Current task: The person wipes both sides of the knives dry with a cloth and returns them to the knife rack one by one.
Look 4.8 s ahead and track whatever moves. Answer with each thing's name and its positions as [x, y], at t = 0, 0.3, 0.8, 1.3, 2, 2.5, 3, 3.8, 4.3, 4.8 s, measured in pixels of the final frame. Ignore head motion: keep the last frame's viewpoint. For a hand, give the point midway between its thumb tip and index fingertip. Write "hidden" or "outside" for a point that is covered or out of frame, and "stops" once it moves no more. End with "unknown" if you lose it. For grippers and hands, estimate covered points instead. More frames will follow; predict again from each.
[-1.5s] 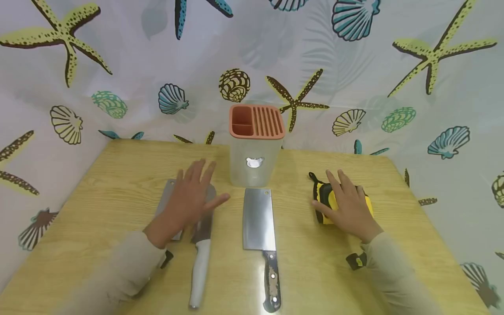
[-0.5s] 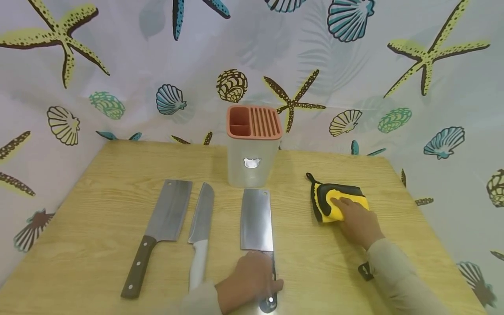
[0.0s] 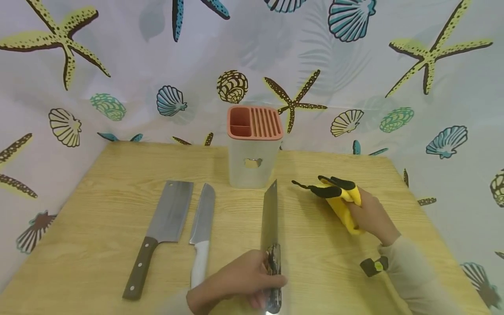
cleaver with dark mottled handle: [271, 233] [275, 240] [283, 179] [284, 166] [289, 231] [283, 194] [277, 161] [282, 227] [279, 172] hidden
yellow and dark gray cloth: [341, 198] [338, 190] [276, 224] [264, 229] [325, 163] [261, 246] [261, 229] [303, 167] [274, 252] [266, 232]
left hand: [280, 274] [281, 281] [272, 282] [265, 279] [267, 297] unknown
right hand: [340, 196] [339, 187] [285, 228] [267, 231] [335, 166] [277, 227] [265, 227] [311, 172] [278, 232] [271, 227]

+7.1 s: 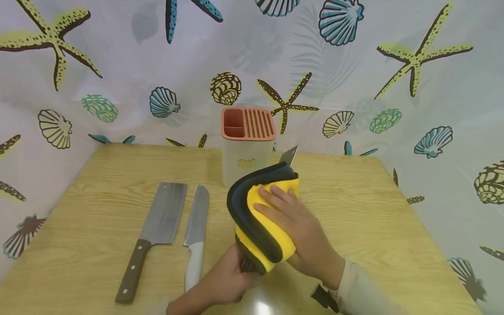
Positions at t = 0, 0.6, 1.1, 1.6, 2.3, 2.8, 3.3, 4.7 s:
cleaver with dark mottled handle: [288, 157] [270, 212] [279, 184] [288, 157] [276, 217] [292, 193] [307, 169] [234, 289]
yellow and dark gray cloth: [260, 214] [314, 151] [244, 238] [260, 216] [315, 155] [251, 241] [267, 235] [258, 214]
right hand: [262, 215] [310, 159] [246, 233] [259, 218] [321, 150] [251, 259] [265, 240] [253, 226]

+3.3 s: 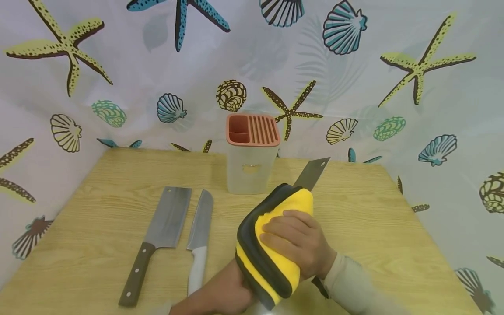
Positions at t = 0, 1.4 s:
cleaver with dark mottled handle: [311, 174] [237, 293]
yellow and dark gray cloth: [272, 240] [262, 218]
left hand: [272, 272] [262, 260]
right hand: [269, 245] [257, 230]

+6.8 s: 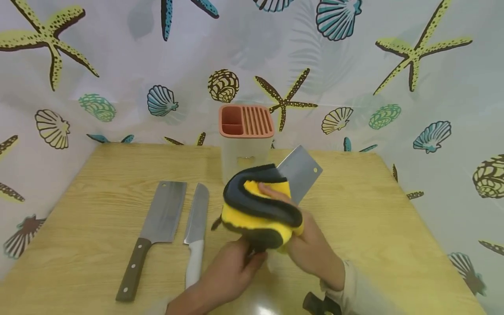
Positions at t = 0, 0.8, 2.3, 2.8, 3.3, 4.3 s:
cleaver with dark mottled handle: [298, 174] [273, 215] [249, 234] [250, 234] [251, 235] [265, 291]
yellow and dark gray cloth: [260, 207] [347, 163] [330, 178] [328, 179] [327, 182] [325, 185]
left hand: [267, 247] [271, 255] [270, 270] [268, 276] [272, 283] [204, 258]
right hand: [269, 203] [346, 159] [334, 178] [330, 180] [329, 180] [326, 183]

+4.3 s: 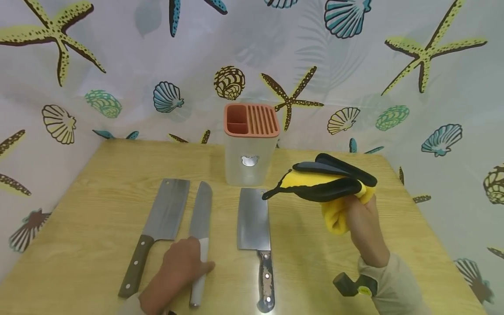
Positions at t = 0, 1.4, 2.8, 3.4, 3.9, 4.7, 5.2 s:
white-handled knife: [200, 231] [267, 156] [279, 161] [273, 221] [272, 219] [261, 252] [291, 215]
yellow and dark gray cloth: [331, 186] [251, 223] [253, 231] [299, 172] [326, 195] [285, 200] [340, 155]
left hand: [208, 257] [252, 250] [254, 248] [262, 265] [262, 256] [262, 257] [265, 265]
right hand: [332, 185] [254, 223] [258, 228] [304, 173] [323, 199] [286, 201] [340, 162]

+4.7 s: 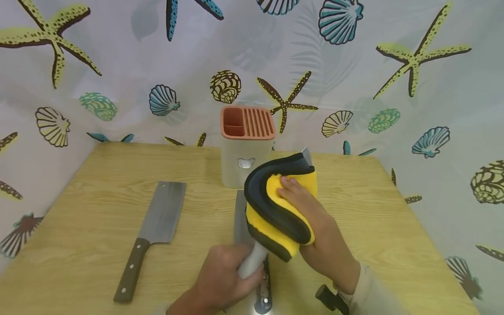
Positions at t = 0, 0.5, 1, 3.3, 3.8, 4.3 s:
white-handled knife: [256, 255] [286, 217] [268, 216] [251, 260] [285, 216] [258, 217]
yellow and dark gray cloth: [280, 203] [334, 158] [312, 195] [279, 204] [290, 204] [301, 203]
left hand: [257, 261] [260, 268] [270, 249] [267, 271] [270, 272] [260, 245]
right hand: [281, 203] [334, 165] [320, 192] [278, 206] unknown

